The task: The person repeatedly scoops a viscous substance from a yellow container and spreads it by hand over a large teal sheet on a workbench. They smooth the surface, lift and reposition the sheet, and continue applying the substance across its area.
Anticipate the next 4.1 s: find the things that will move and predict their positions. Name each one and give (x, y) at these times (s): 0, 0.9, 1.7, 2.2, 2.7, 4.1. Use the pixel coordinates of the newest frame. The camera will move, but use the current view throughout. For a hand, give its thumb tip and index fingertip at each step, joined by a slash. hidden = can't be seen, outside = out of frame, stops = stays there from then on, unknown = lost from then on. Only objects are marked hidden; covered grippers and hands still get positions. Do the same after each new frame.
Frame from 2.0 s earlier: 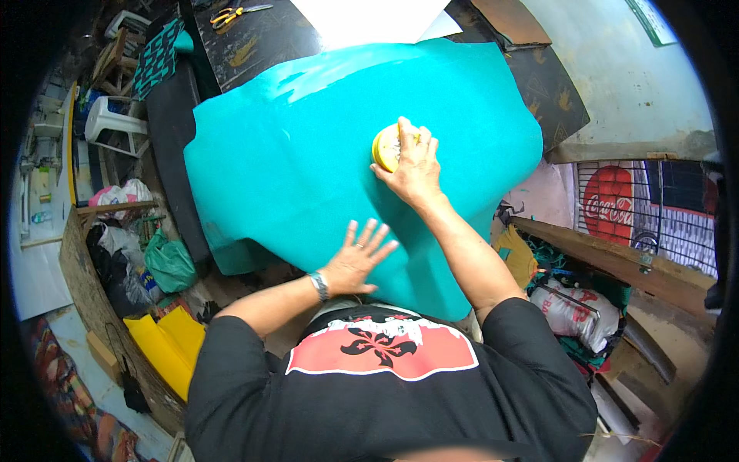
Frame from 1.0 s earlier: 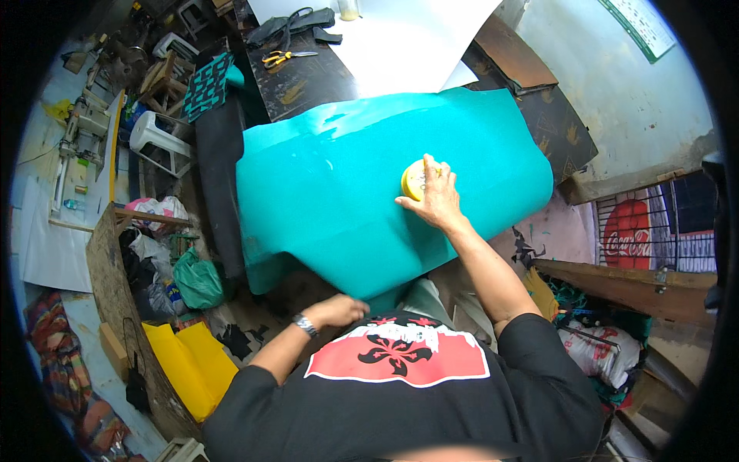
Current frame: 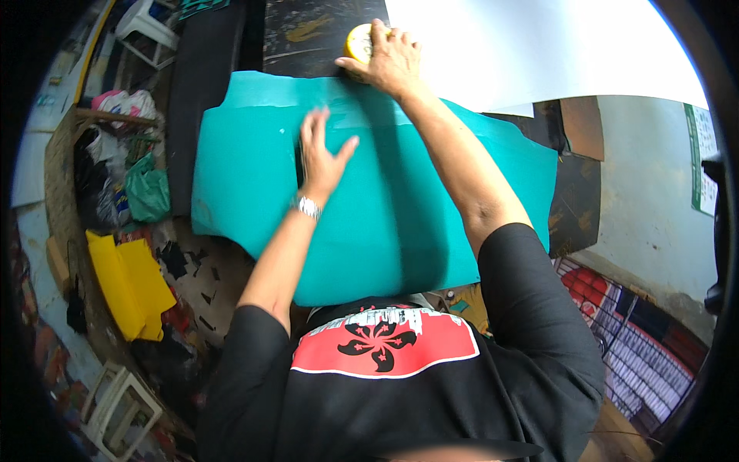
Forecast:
yellow glue jar: (364, 50) (361, 62) (357, 61) (345, 59) (314, 54) (472, 202)
yellow jar lid: (367, 42) (393, 41) (408, 35) (406, 22) (417, 30) (417, 30)
left hand: (357, 142)/(326, 109) (389, 82)/(339, 48) (380, 78)/(331, 51) (376, 76)/(328, 52) (325, 59)/(300, 44) (429, 255)/(431, 257)
right hand: (339, 66)/(378, 22) (370, 30)/(353, 24) (435, 21)/(407, 15) (405, 12)/(422, 10) (479, 206)/(511, 197) (480, 254)/(426, 222)

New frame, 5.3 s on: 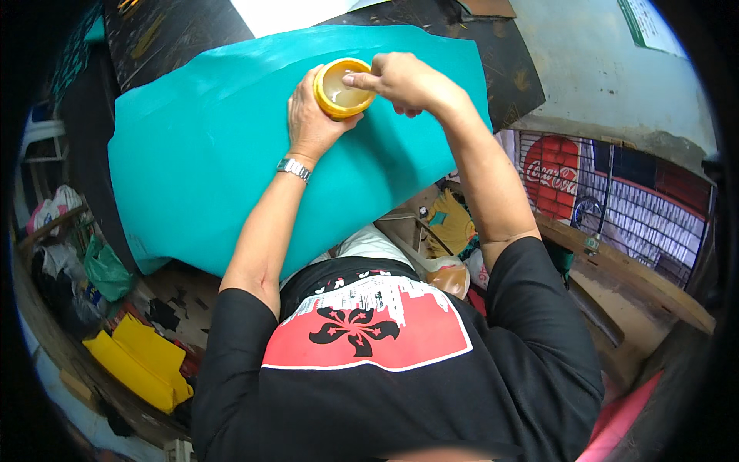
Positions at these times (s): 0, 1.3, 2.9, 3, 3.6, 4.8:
large teal sheet: (277, 133) (277, 133) (293, 151) (295, 149) (300, 118) (287, 136)
yellow glue jar: (344, 89) (316, 83) (240, 194) (242, 192) (307, 137) (323, 130)
left hand: (359, 115)/(321, 65) (311, 119)/(260, 91) (262, 210)/(209, 182) (268, 206)/(218, 175) (313, 167)/(265, 127) (325, 161)/(271, 123)
right hand: (340, 95)/(378, 101) (437, 76)/(460, 50) (405, 111)/(438, 90) (452, 129)/(484, 118) (470, 93)/(494, 64) (497, 63)/(452, 67)

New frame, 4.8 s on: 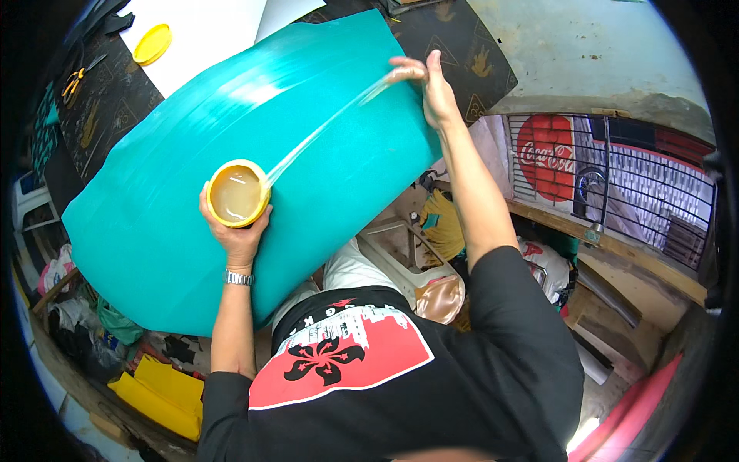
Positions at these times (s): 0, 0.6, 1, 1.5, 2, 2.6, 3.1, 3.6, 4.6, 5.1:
yellow glue jar: (238, 194) (234, 192) (231, 196) (179, 262) (177, 317) (227, 261) (221, 258) (204, 299) (237, 236) (235, 222)
left hand: (269, 207)/(207, 184) (264, 206)/(201, 183) (262, 210)/(200, 188) (207, 267)/(166, 261) (203, 321)/(160, 316) (256, 282)/(201, 249) (253, 273)/(199, 251) (233, 309)/(194, 292) (260, 259)/(215, 225) (260, 241)/(211, 210)
right hand: (439, 53)/(389, 69) (376, 113)/(413, 87) (364, 73)/(390, 37) (263, 147)/(263, 90) (152, 277)/(134, 228) (357, 131)/(374, 98) (198, 198)/(195, 146) (172, 275)/(142, 242) (424, 138)/(456, 121) (453, 122)/(489, 90)

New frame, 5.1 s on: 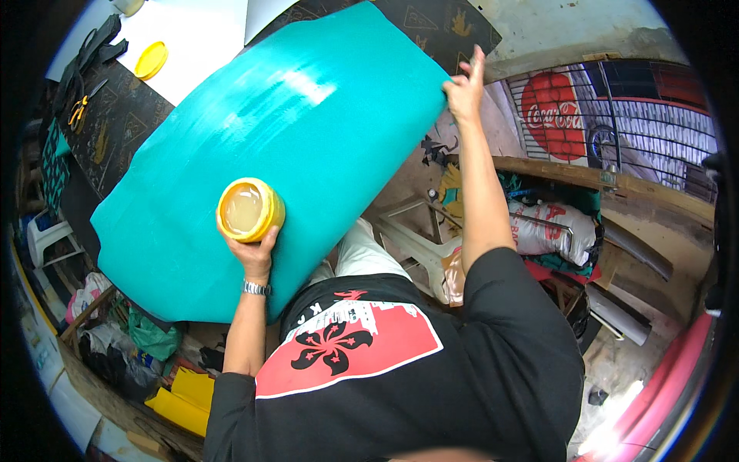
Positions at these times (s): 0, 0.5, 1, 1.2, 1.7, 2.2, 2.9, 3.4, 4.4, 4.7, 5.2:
yellow glue jar: (249, 210) (269, 175) (262, 175) (256, 178) (243, 197) (255, 289) (268, 227) (255, 228) (220, 269) (210, 286) (228, 258)
left hand: (275, 225)/(226, 203) (293, 190)/(238, 169) (288, 187)/(229, 171) (284, 191)/(224, 173) (272, 211)/(216, 198) (281, 307)/(229, 280) (296, 240)/(239, 219) (284, 240)/(227, 222) (241, 280)/(201, 268) (227, 302)/(195, 283) (243, 273)/(212, 257)
right hand: (446, 87)/(473, 50) (289, 169)/(286, 150) (275, 177)/(310, 178) (371, 84)/(352, 105) (371, 86)/(377, 49) (246, 230)/(230, 179) (260, 254)/(282, 211) (332, 184)/(348, 208) (282, 241)/(273, 185) (240, 265)/(218, 235) (446, 107)/(477, 90)

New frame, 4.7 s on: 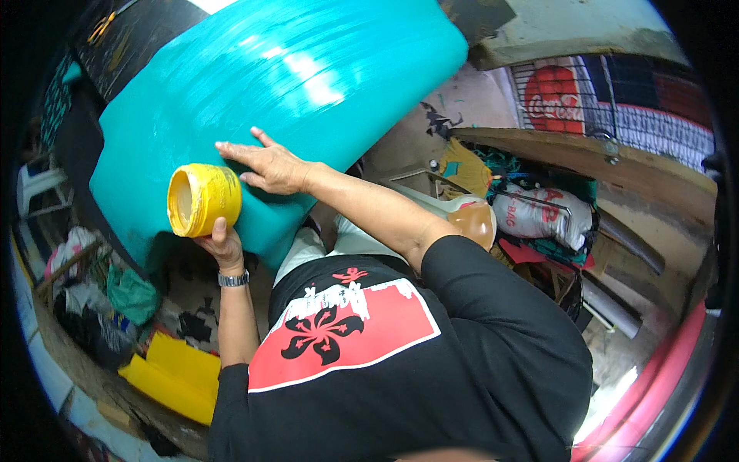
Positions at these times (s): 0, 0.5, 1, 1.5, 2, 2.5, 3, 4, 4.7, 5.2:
large teal sheet: (266, 106) (273, 100) (287, 97) (282, 102) (290, 98) (285, 88) (270, 119) stops
yellow glue jar: (203, 200) (228, 171) (239, 160) (297, 142) (297, 158) (321, 139) (325, 133) (298, 130) (296, 134) (234, 189)
left hand: (220, 218)/(186, 198) (243, 188)/(211, 170) (259, 179)/(214, 161) (323, 161)/(270, 135) (329, 183)/(266, 151) (347, 165)/(287, 121) (344, 154)/(296, 113) (325, 150)/(267, 121) (324, 153)/(274, 126) (262, 202)/(212, 187)
right hand: (242, 178)/(224, 140) (462, 62)/(492, 52) outside outside outside outside (398, 111)/(369, 88) (458, 40)/(456, 32) (429, 69)/(438, 28) (338, 166)/(338, 91)

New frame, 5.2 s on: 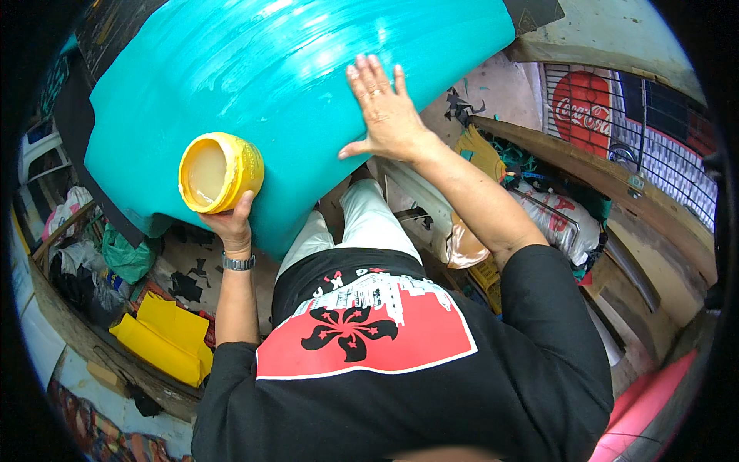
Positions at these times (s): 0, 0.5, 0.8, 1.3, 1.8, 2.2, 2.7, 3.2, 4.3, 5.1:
large teal sheet: (277, 92) (277, 92) (277, 92) (277, 92) (291, 63) (316, 79) (321, 47) (346, 60) (386, 25) (307, 56)
yellow glue jar: (221, 173) (213, 200) (211, 203) (208, 203) (195, 201) (194, 208) (208, 215) (295, 154) (390, 48) (242, 84)
left hand: (250, 190)/(199, 169) (242, 224)/(191, 194) (239, 226)/(190, 198) (233, 219)/(181, 202) (213, 214)/(178, 201) (213, 219)/(179, 211) (232, 237)/(193, 222) (327, 187)/(272, 144) (412, 77)/(363, 25) (265, 108)/(208, 67)
right hand: (338, 155)/(348, 70) (286, 178)/(286, 115) (255, 176)/(262, 111) (386, 72)/(410, 39) (510, 33)/(533, 38) (515, 56)/(510, 51) outside (598, 7)/(599, 5) (463, 91)/(458, 103) (330, 81)/(357, 29)

